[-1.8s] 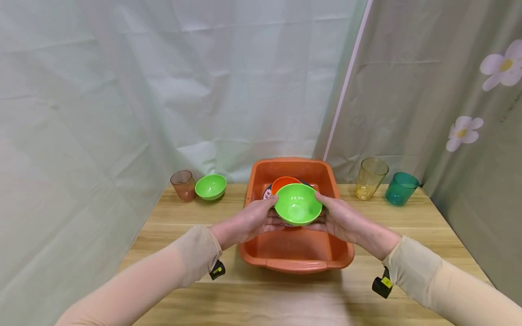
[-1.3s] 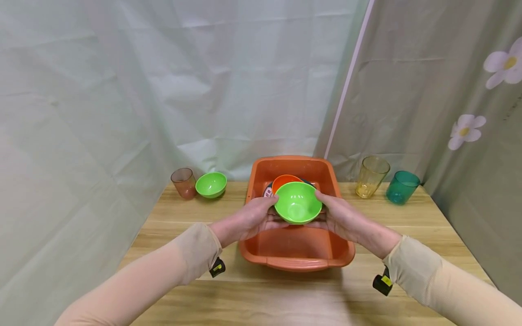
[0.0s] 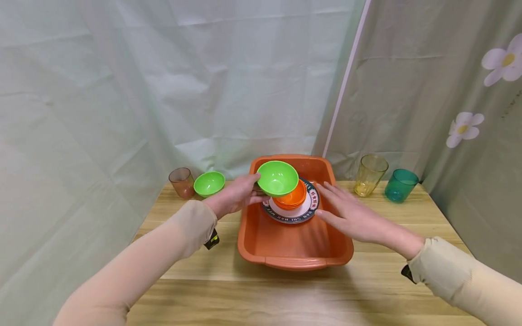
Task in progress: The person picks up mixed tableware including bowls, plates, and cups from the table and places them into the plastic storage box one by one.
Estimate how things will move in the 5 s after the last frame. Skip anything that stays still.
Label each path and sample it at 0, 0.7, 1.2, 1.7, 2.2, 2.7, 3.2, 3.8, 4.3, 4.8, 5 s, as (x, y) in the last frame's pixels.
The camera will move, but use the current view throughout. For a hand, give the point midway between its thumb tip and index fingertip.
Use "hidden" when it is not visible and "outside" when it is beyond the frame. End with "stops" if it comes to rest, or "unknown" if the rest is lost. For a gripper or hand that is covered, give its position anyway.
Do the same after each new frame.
green plastic bowl: (277, 178) (280, 175) (282, 181) (286, 186) (289, 187) (294, 186) stops
left hand: (255, 177) (260, 174) (261, 180) (263, 184) (263, 188) (263, 172) (267, 184) (265, 211) (259, 212) (232, 203) (222, 201)

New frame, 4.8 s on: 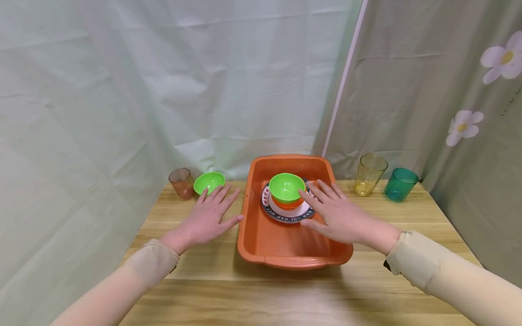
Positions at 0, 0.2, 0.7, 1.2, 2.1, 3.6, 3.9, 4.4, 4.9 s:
green plastic bowl: (209, 182) (209, 182) (209, 182) (209, 182) (209, 182) (210, 185) (211, 188) (218, 198) (222, 208)
left hand: (231, 204) (221, 201) (203, 198) (195, 198) (185, 196) (186, 192) (186, 194) (195, 207) (199, 213)
right hand: (291, 208) (278, 206) (247, 202) unknown

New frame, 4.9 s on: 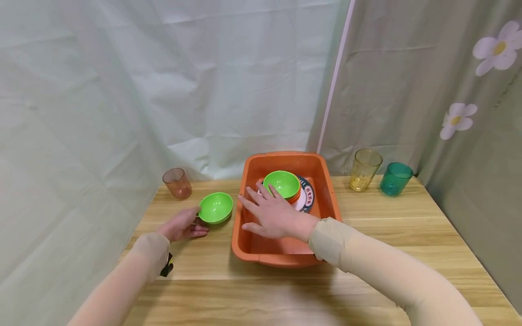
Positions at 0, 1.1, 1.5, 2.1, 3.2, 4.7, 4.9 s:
green plastic bowl: (215, 208) (206, 202) (212, 195) (245, 196) (293, 209) (293, 209) (295, 205)
left hand: (194, 213) (187, 198) (191, 191) (224, 191) (270, 200) (269, 201) (260, 193)

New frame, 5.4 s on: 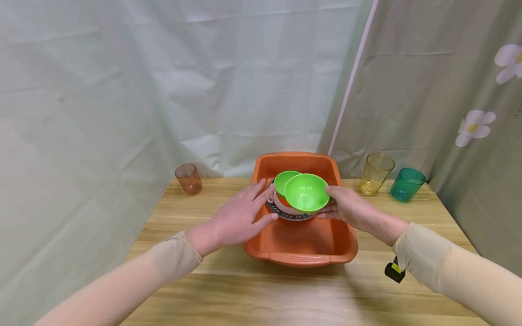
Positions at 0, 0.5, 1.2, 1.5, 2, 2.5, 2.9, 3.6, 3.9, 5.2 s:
green plastic bowl: (308, 193) (298, 179) (294, 180) stops
left hand: (267, 200) (269, 211) unknown
right hand: (312, 192) (304, 177) (299, 175) (299, 175) (300, 176) (300, 176) (306, 185) (325, 214) (325, 219) (288, 215)

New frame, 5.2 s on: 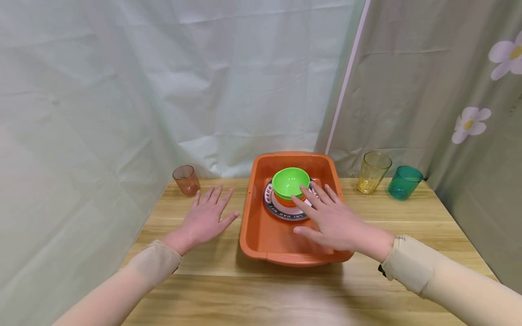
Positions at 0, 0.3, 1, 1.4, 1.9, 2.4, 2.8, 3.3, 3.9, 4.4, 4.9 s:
translucent pinkish-brown cup: (187, 180) (187, 180) (187, 180) (187, 180) (186, 179) (187, 178) (189, 178) (191, 179) (196, 184) (202, 194) (219, 207)
left hand: (227, 200) (214, 199) (181, 191) (170, 181) (171, 180) (177, 178) (178, 178) (183, 178) (188, 185) (194, 194) (209, 209)
right hand: (285, 214) (266, 208) (233, 209) (221, 208) unknown

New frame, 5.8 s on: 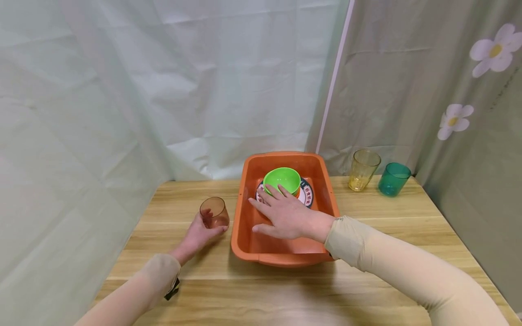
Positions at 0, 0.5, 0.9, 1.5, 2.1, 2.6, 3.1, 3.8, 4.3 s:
translucent pinkish-brown cup: (214, 213) (212, 212) (209, 205) (219, 195) (260, 195) (276, 199) (280, 199) stops
left hand: (208, 219) (207, 218) (205, 211) (216, 203) (257, 205) (272, 207) (275, 208) stops

